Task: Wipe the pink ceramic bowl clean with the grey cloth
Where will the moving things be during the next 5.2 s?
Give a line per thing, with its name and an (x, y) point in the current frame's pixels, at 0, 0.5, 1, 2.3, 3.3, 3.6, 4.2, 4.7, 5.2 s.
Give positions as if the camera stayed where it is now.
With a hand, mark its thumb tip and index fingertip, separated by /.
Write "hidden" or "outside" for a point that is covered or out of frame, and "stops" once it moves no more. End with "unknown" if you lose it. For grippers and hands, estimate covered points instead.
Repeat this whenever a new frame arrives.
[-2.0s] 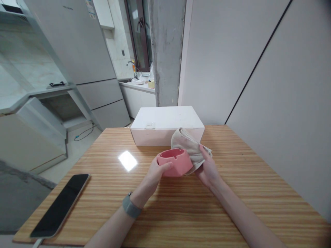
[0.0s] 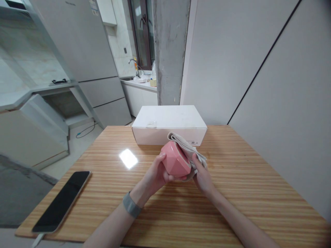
left hand: (166, 153)/(176, 150) (175, 165)/(166, 142) (171, 157)/(172, 148) (172, 159)/(173, 151) (172, 156)/(168, 144) (178, 164)/(174, 150) (186, 174)/(166, 144) (171, 157)/(175, 151) (178, 165)/(165, 145)
right hand: (192, 152)/(183, 147) (192, 154)/(183, 148) (190, 152)/(182, 149) (194, 149)/(185, 145) (197, 150)/(189, 145) (197, 150)/(190, 145) (197, 151)/(190, 146) (198, 152)/(189, 146) (196, 154)/(188, 148)

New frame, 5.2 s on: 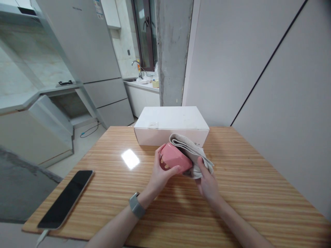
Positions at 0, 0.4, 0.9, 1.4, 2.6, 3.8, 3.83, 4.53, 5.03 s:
pink faceted ceramic bowl: (176, 158) (179, 159) (170, 156) (177, 160) (178, 159) (176, 160) (176, 160) (165, 151) (165, 151)
grey cloth: (193, 153) (196, 152) (200, 153) (190, 154) (191, 156) (190, 159) (190, 159) (190, 158) (225, 199)
left hand: (180, 166)/(166, 146) (176, 162)/(167, 146) (162, 152)/(166, 147) (169, 156)/(175, 151) (175, 161)/(173, 150) (176, 160)/(169, 150) (175, 159)/(170, 151) (169, 155)/(154, 139) (168, 152)/(156, 141)
right hand: (198, 155)/(189, 150) (201, 153)/(193, 149) (210, 147)/(203, 144) (191, 158)/(180, 153) (193, 153)/(183, 152) (190, 158)/(182, 153) (190, 159)/(182, 153) (200, 150)/(190, 147) (234, 197)/(227, 187)

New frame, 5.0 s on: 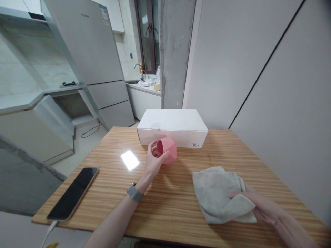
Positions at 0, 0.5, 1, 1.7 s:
pink faceted ceramic bowl: (166, 151) (183, 158) (216, 160) hidden
grey cloth: (221, 196) (235, 205) stops
left hand: (169, 151)/(158, 141) (189, 165)/(177, 144) (227, 170)/(215, 147) unknown
right hand: (230, 193)/(224, 184) (247, 188)/(246, 184) (251, 186)/(248, 189) (243, 181)/(238, 183)

